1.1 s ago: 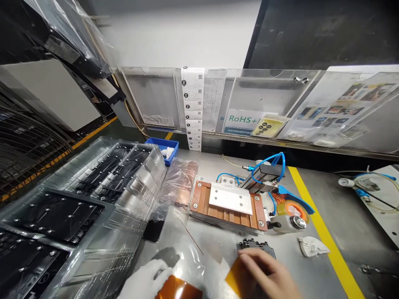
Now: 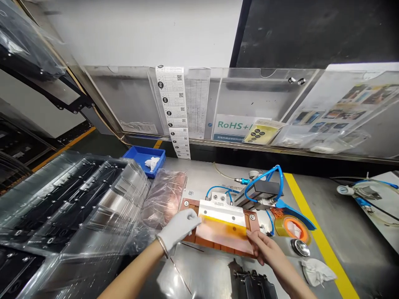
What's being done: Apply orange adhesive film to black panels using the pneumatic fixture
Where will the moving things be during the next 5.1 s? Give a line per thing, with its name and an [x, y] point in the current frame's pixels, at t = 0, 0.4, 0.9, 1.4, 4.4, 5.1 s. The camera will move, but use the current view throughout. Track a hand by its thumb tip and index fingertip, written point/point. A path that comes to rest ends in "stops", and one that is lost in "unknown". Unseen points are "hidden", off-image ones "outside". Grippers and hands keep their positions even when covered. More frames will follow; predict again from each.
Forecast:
orange adhesive film sheet: [223, 232] [222, 225] [222, 224] [222, 223] hidden hidden
black plastic panel: [243, 285] [243, 285] [243, 285] [243, 285] [222, 224] [220, 222]
left hand: [200, 219]/[195, 223] [199, 214]/[195, 217] [199, 213]/[195, 215] [199, 213]/[197, 216] [228, 246]/[233, 236] [194, 234]/[185, 209]
right hand: [245, 230]/[253, 247] [242, 219]/[250, 232] [241, 220]/[254, 229] [253, 224]/[260, 233] outside/[267, 280] [268, 254]/[261, 241]

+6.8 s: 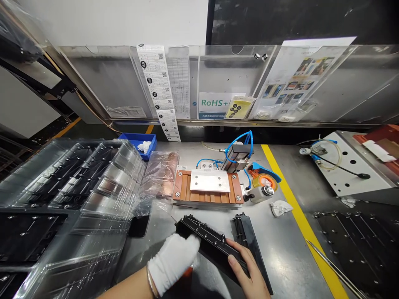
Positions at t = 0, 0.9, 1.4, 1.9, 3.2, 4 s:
black plastic panel: [212, 245] [214, 246] [199, 243] [201, 256] [188, 269] [192, 270]
left hand: [185, 245]/[194, 241] [182, 238]/[189, 240] unknown
right hand: [232, 252]/[227, 240] [228, 252]/[224, 241] [214, 253]/[211, 240] [217, 255]/[213, 246] [200, 237]/[196, 237] [209, 246]/[203, 247]

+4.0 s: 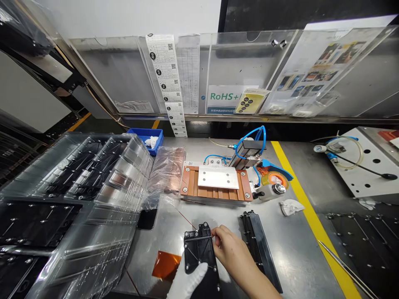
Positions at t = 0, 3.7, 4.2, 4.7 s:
black plastic panel: [201, 264] [198, 279] [204, 288] outside
right hand: [218, 241]/[212, 242] [209, 255]/[210, 262] [226, 266]/[222, 244] outside/[215, 277]

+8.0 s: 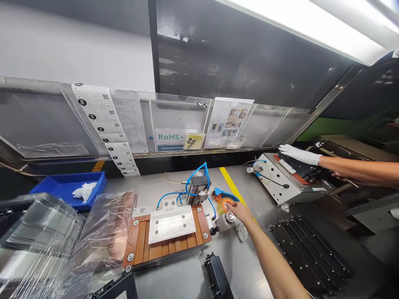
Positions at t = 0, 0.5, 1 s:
right hand: [227, 200]/[230, 205] [235, 205]/[235, 210] [237, 228]/[232, 222]

